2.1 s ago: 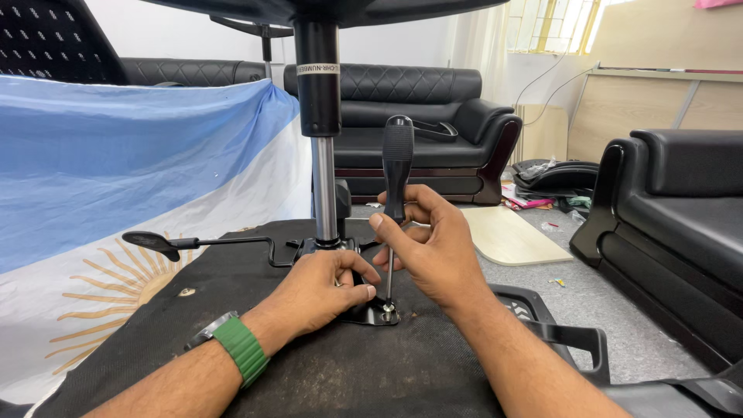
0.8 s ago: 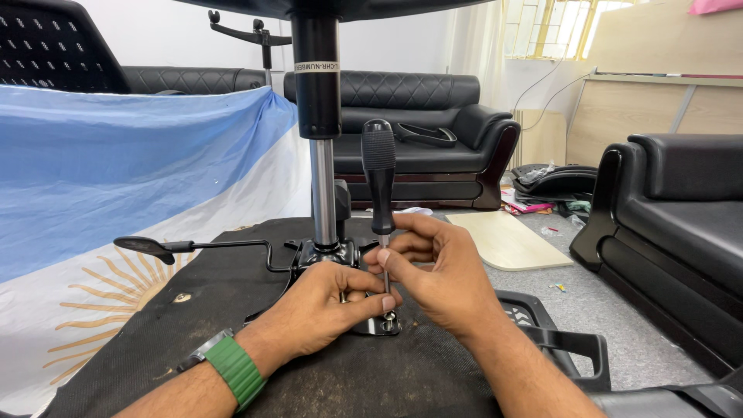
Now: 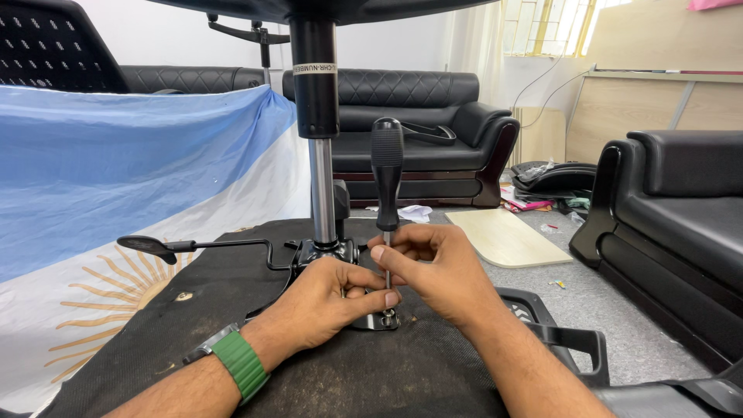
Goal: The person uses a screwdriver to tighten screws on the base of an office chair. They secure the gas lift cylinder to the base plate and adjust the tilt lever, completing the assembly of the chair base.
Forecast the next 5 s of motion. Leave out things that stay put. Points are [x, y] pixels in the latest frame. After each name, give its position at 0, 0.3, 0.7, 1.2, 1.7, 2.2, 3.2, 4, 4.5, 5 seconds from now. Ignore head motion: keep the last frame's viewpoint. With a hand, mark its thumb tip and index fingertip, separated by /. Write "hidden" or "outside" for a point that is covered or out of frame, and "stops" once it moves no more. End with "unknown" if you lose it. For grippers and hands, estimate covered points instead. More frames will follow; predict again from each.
left hand: [394, 298]/[394, 300] [393, 299]/[393, 304] [398, 302]/[369, 307] [391, 303]/[394, 303] [396, 301]/[361, 313] [392, 301]/[392, 306] [393, 298]/[397, 306] [393, 306]/[387, 313] [393, 304]/[389, 307] [391, 303]/[374, 310]
right hand: [379, 252]/[380, 252] [382, 254]/[384, 261] [376, 259]/[394, 267] [376, 255]/[384, 272] [372, 260]/[392, 271] [378, 259]/[390, 274] [377, 259]/[386, 274] [378, 258]/[392, 274] [376, 258]/[391, 269] [371, 261]/[396, 274]

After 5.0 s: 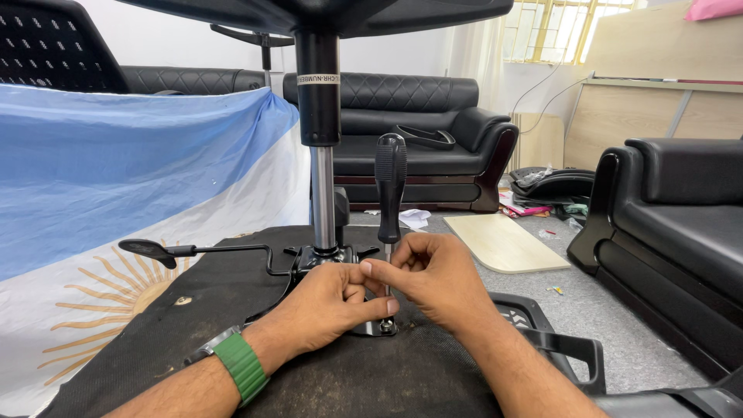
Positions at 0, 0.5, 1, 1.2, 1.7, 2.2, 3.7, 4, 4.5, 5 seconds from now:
black-handled screwdriver: [389, 224] [382, 225] [383, 226] [383, 227] [376, 230] [373, 230] [375, 232] stops
left hand: [390, 309]/[373, 315] [392, 301]/[391, 314] [392, 301]/[392, 310] [393, 311]/[360, 324] [396, 309]/[367, 323] [395, 312]/[353, 327] [394, 318]/[377, 315] [390, 319]/[382, 323] stops
right hand: [371, 266]/[395, 280] [373, 262]/[384, 280] stops

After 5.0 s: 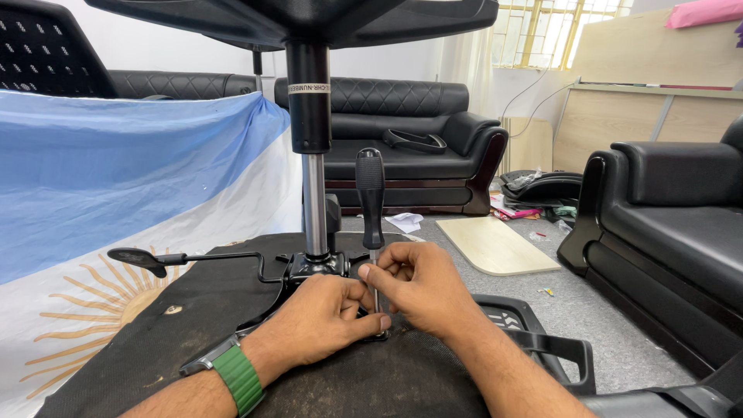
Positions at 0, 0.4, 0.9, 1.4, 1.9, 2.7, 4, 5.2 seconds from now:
left hand: [386, 327]/[372, 326] [385, 334]/[370, 329] [361, 303]/[374, 317] [387, 313]/[370, 323] [385, 316]/[372, 324] [386, 323]/[377, 326] stops
right hand: [366, 271]/[378, 285] [365, 270]/[380, 287] [367, 266]/[374, 284] [365, 270]/[375, 285] [375, 241]/[371, 255] [368, 244]/[377, 241] [368, 241]/[369, 235] [382, 233]/[367, 231]

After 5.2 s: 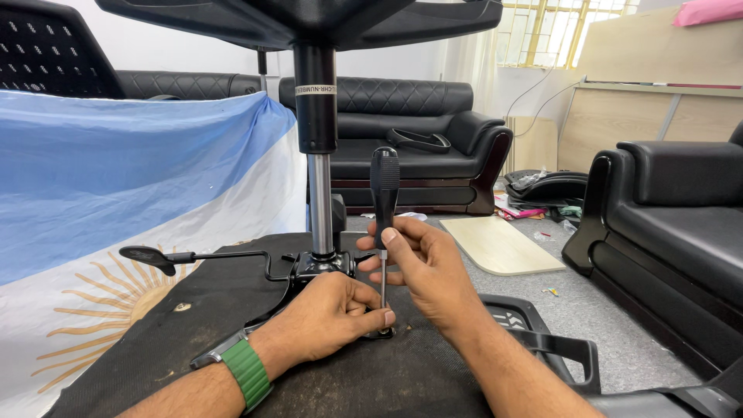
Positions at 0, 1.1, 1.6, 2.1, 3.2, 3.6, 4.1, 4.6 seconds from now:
black-handled screwdriver: [383, 236] [379, 232] [385, 233] [386, 230] [379, 232] [391, 225] [396, 245] [404, 254]
silver screw: hidden hidden hidden hidden hidden [328, 301] [346, 268] [359, 254]
left hand: [391, 320]/[380, 332] [363, 328]/[385, 326] [388, 317]/[380, 325] [387, 318]/[381, 329] [388, 317]/[373, 336] [345, 280]/[372, 297] [341, 264]/[376, 260] [361, 255]/[374, 234]
right hand: [387, 230]/[372, 228] [369, 236]/[377, 239] [374, 238]/[382, 239] [387, 233]/[383, 213] [371, 233]/[374, 230] [388, 227]/[386, 226] [400, 221]/[391, 233] [388, 223]/[389, 240]

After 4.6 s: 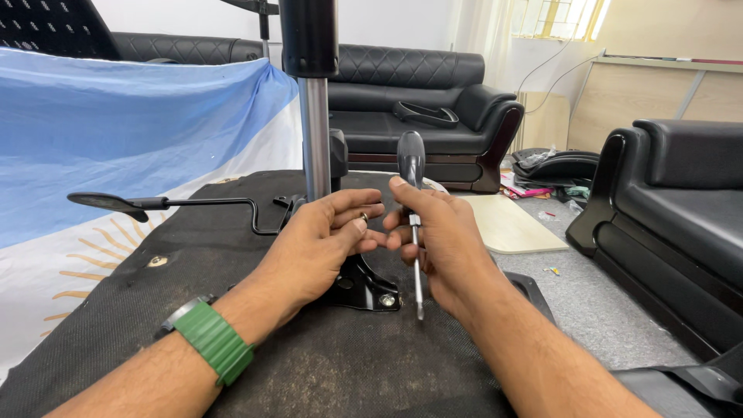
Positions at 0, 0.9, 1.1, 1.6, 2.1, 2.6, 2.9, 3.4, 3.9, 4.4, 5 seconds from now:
black-handled screwdriver: [414, 218] [409, 226] [417, 238] [415, 245] stops
silver screw: [363, 217] [378, 220] [381, 220] [382, 225] stops
chair base with gas lift and tilt mechanism: [311, 79] [311, 79] [311, 79] [318, 83] [322, 81] [328, 82] [320, 83] [326, 84] stops
left hand: [365, 218]/[380, 196] [374, 216]/[376, 181] [296, 167]/[296, 152] [333, 134]/[344, 183] [332, 131]/[339, 188] [335, 129]/[346, 187] [328, 130]/[338, 197] [332, 132]/[341, 193] stops
right hand: [398, 181]/[398, 203] [378, 206]/[383, 232] [391, 212]/[392, 233] [390, 215]/[393, 235] stops

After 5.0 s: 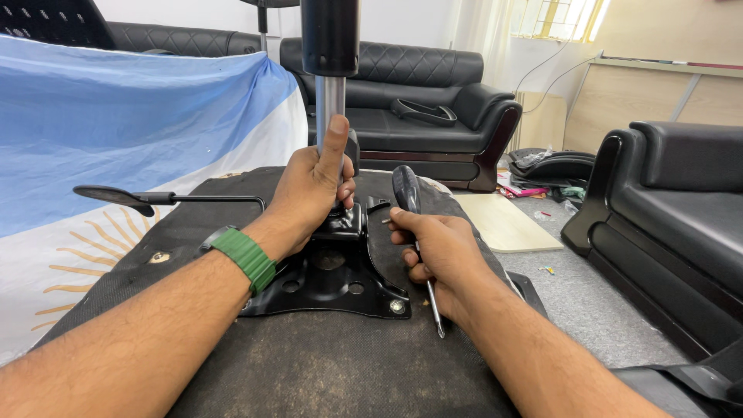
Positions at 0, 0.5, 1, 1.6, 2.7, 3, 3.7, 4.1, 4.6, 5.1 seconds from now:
black-handled screwdriver: [418, 243] [417, 243] [418, 243] [420, 242] [309, 248] [193, 289] outside outside outside outside
silver screw: [387, 221] [386, 220] [388, 219] [388, 218] [265, 265] [140, 314] hidden hidden hidden hidden
left hand: [334, 126]/[346, 186] [334, 127]/[342, 188] [331, 128]/[341, 189] [331, 128]/[342, 189] [255, 196]/[266, 210] [111, 283]/[124, 279] outside outside outside outside
right hand: [395, 210]/[398, 230] [395, 209]/[398, 230] [397, 209]/[398, 228] [398, 209]/[399, 228] [275, 263]/[287, 266] [158, 318]/[175, 306] outside outside outside outside

